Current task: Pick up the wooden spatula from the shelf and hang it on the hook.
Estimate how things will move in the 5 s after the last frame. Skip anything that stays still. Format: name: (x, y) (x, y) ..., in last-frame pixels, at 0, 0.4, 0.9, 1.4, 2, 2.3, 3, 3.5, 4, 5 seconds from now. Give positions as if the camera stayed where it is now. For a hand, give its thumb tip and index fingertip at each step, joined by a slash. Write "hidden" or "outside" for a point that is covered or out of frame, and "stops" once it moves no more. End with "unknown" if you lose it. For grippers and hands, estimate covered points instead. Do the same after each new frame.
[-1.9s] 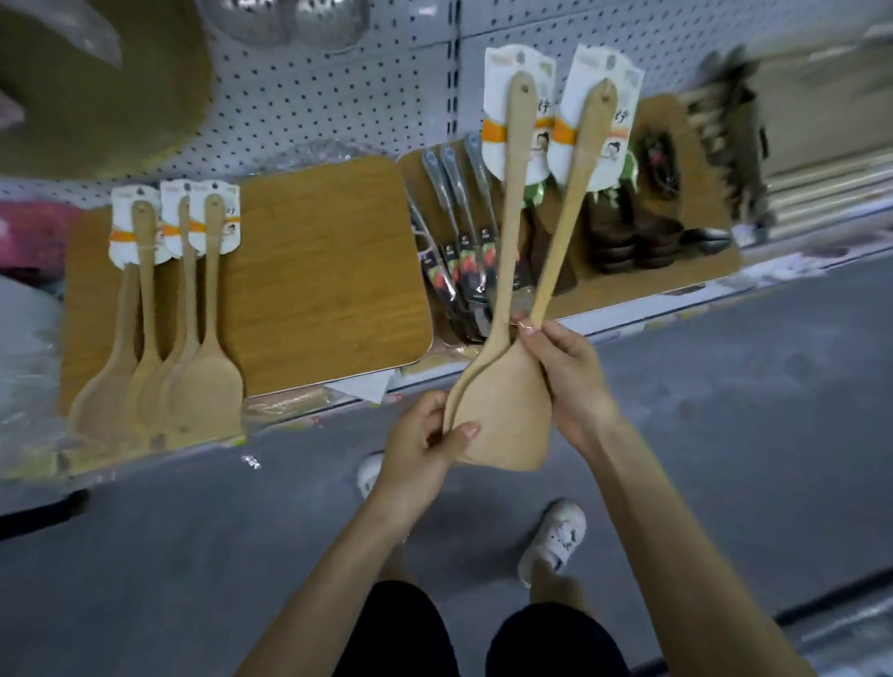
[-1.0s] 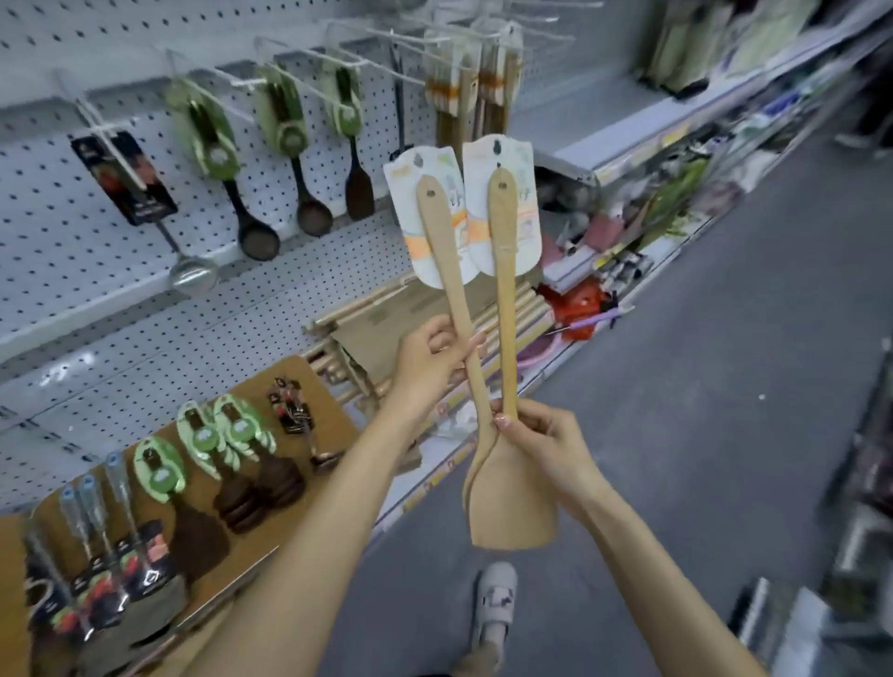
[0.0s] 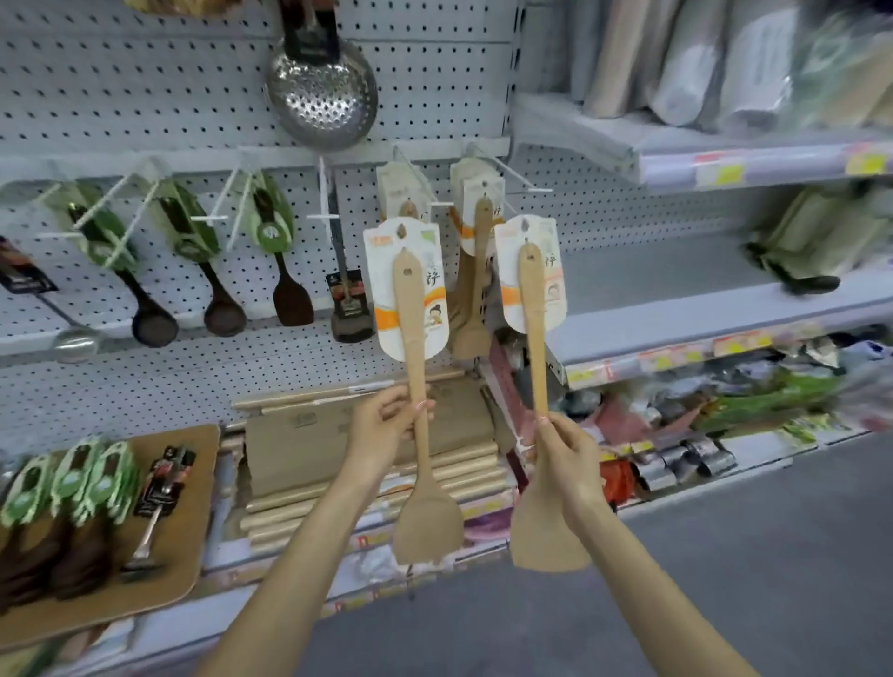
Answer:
wooden spatula with white card: (539, 391) (541, 372) (530, 352) (506, 302) (484, 285) (484, 261) stops
wooden spatula with white card: (419, 391) (436, 377) (419, 369) (402, 358) (395, 381) (414, 370) (445, 361) (445, 356) (431, 320) (417, 273)
left hand: (420, 404)/(428, 391) (435, 388)/(442, 378) (418, 378)/(422, 369) (402, 374)/(404, 359) (393, 392)/(396, 379) (413, 389)/(418, 378) (445, 372)/(450, 362) (446, 359)/(451, 351) (432, 310)/(434, 306) (361, 447)/(330, 400)
right hand: (542, 419)/(527, 421) (540, 394)/(526, 392) (531, 383)/(518, 381) (507, 331)/(495, 335) (507, 351)/(504, 361) (482, 333)/(471, 335) (445, 295)/(446, 297) (443, 283)/(443, 287) (441, 397)/(439, 408) (401, 434)/(402, 410)

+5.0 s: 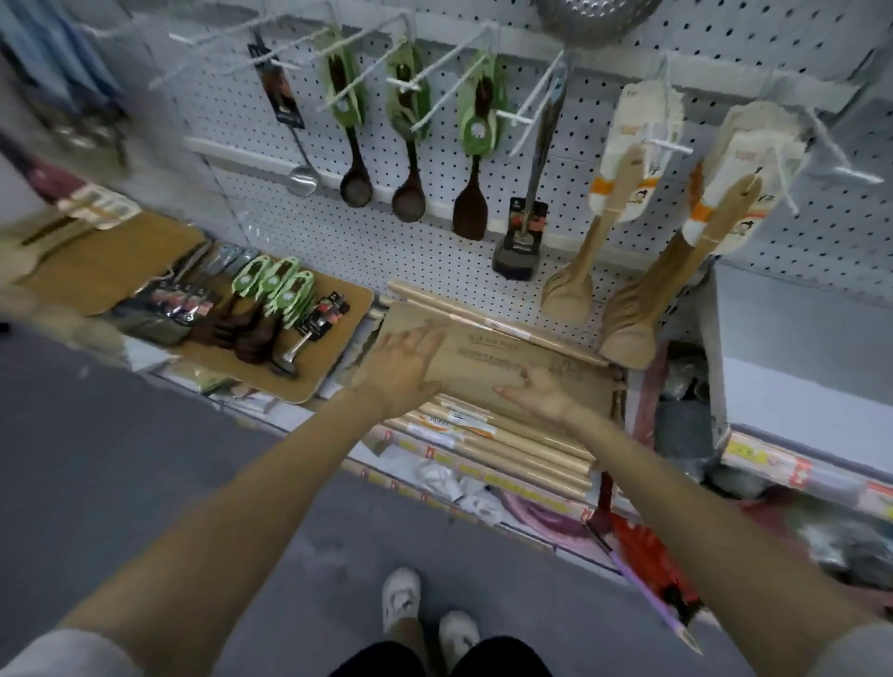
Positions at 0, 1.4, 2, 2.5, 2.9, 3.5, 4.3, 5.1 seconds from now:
wooden spatula with white card: (63, 241) (63, 241) (63, 241) (63, 241) (66, 240) (40, 232) outside (77, 309)
wooden spatula with white card: hidden (48, 232) (48, 232) (48, 232) (52, 230) (38, 222) outside (114, 270)
left hand: (447, 378)/(444, 320) outside outside outside outside outside outside outside
right hand: (493, 389)/(509, 367) outside outside (12, 271)/(37, 270) (15, 274)/(38, 269) outside/(4, 268) outside outside

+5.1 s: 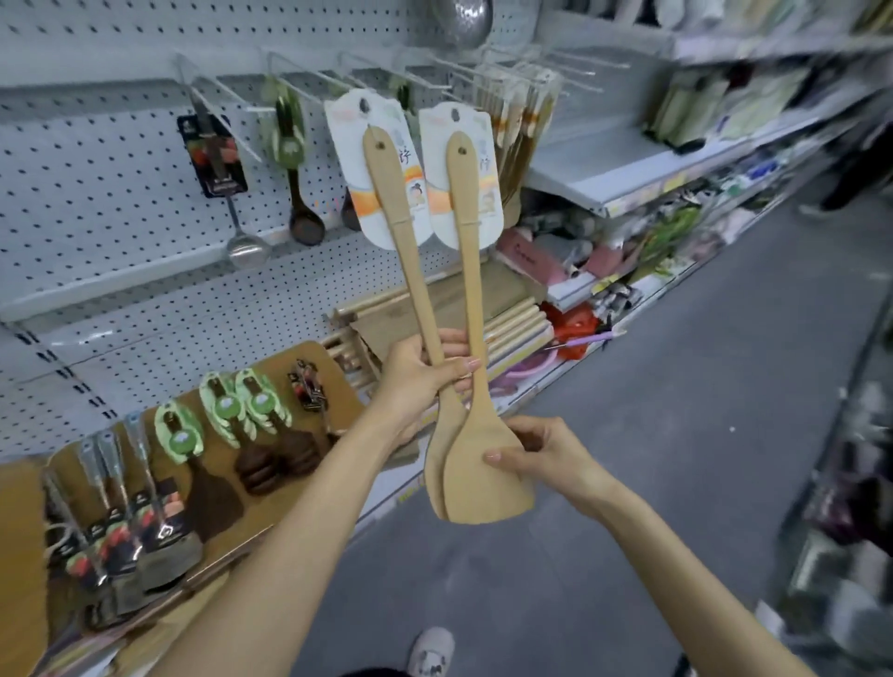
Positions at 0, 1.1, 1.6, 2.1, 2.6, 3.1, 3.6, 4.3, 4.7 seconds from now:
wooden spatula with white card: (474, 321) (590, 258) (589, 206) (577, 199) (562, 191) (548, 190) (519, 180) (516, 163) (516, 163)
wooden spatula with white card: (421, 307) (574, 247) (544, 230) (525, 218) (529, 214) (530, 220) (534, 214) (552, 209) (551, 204)
left hand: (476, 364)/(471, 344) (634, 264)/(621, 255) (565, 218)/(570, 214) (545, 215)/(550, 209) (561, 215)/(557, 215) (563, 221)/(559, 217) (565, 218)/(567, 209) (577, 217)/(574, 214) (574, 210)/(573, 210)
right hand: (486, 456)/(483, 445) (629, 224)/(622, 221) (611, 183)/(606, 183) (602, 176)/(598, 177) (597, 172)/(591, 171) (587, 169)/(581, 169) (557, 159)/(552, 164) (582, 167)/(573, 160) (573, 157)/(571, 150)

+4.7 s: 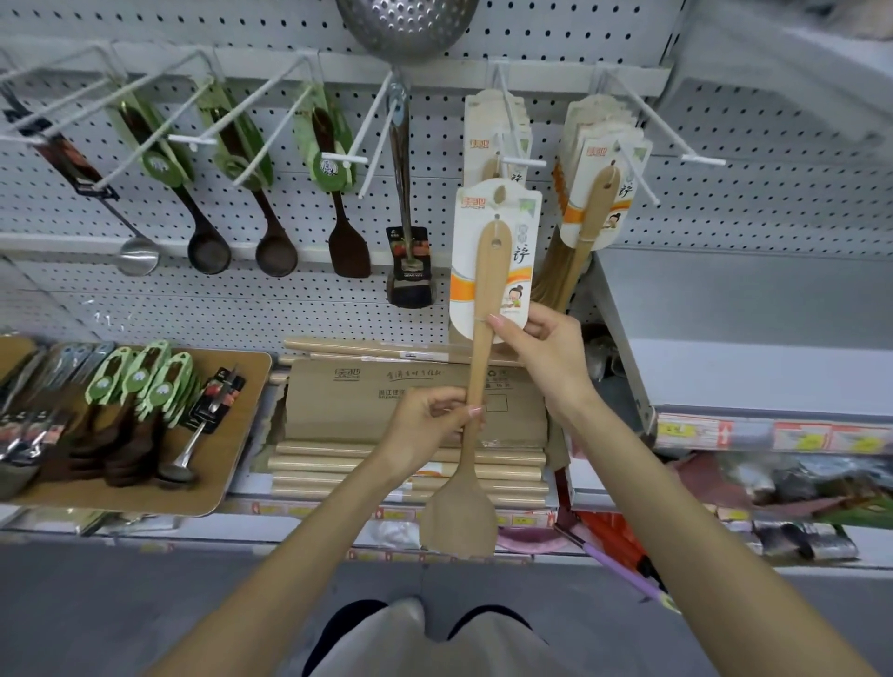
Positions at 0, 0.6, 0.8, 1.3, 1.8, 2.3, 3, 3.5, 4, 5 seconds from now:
wooden spatula with white card: (477, 370) (490, 358) (485, 326) (480, 285) (453, 252) stops
left hand: (475, 408)/(483, 406) (490, 394)/(497, 394) (486, 354)/(489, 354) (488, 319)/(492, 317) (339, 387)/(347, 334) outside outside outside outside outside
right hand: (490, 319)/(486, 304) (503, 303)/(499, 291) (510, 282)/(509, 280) (497, 350)/(505, 346) (396, 388)/(417, 339) outside/(18, 486) outside outside outside outside

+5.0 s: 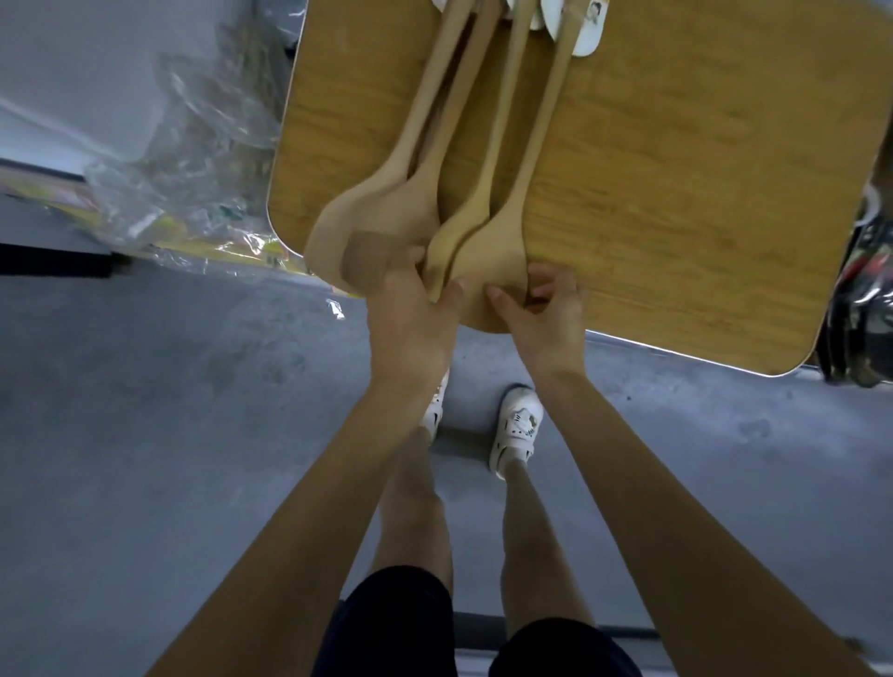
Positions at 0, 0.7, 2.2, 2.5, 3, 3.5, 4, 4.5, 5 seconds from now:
wooden spatula with white card: (533, 151) (683, 207) outside outside outside outside outside outside outside
wooden spatula with white card: (497, 133) (654, 167) outside outside outside outside outside outside outside
left hand: (461, 268)/(434, 250) (576, 380)/(571, 352) unknown
right hand: (488, 287)/(522, 271) (630, 343)/(618, 348) outside outside outside outside outside outside outside

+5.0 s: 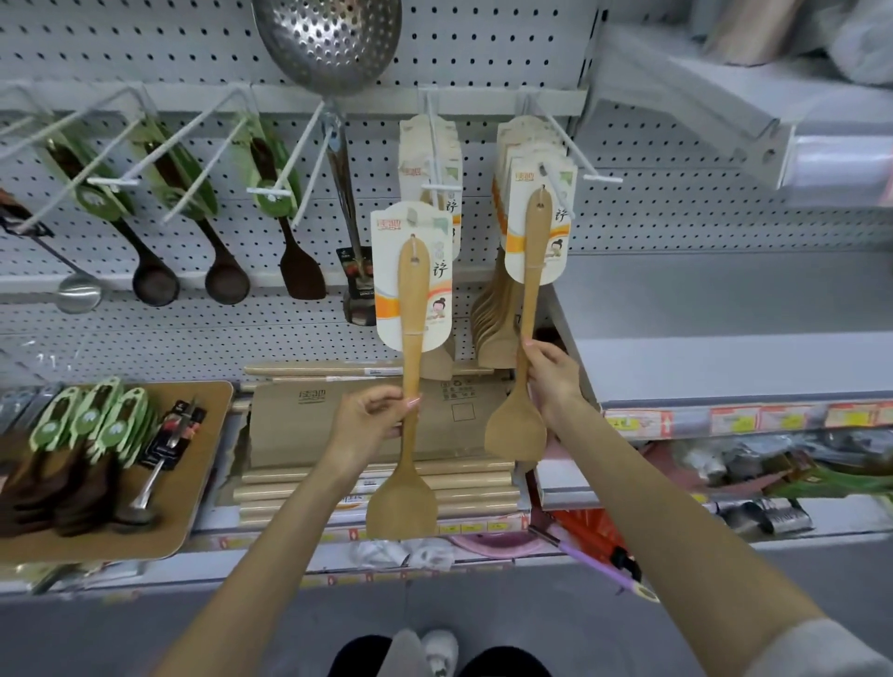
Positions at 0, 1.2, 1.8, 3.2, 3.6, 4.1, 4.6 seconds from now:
wooden spatula with white card: (527, 314) (522, 275) (522, 275) (522, 275) (522, 275) hidden hidden
wooden spatula with white card: (410, 374) (432, 393) (436, 368) (432, 289) (432, 289) hidden hidden
left hand: (416, 401)/(419, 401) (434, 415)/(439, 415) (438, 378)/(443, 378) (345, 440)/(338, 390) outside/(71, 628) outside outside
right hand: (522, 339)/(516, 344) (440, 322)/(440, 314) (456, 335)/(452, 329) (394, 440)/(404, 394) (172, 645)/(166, 555) outside outside

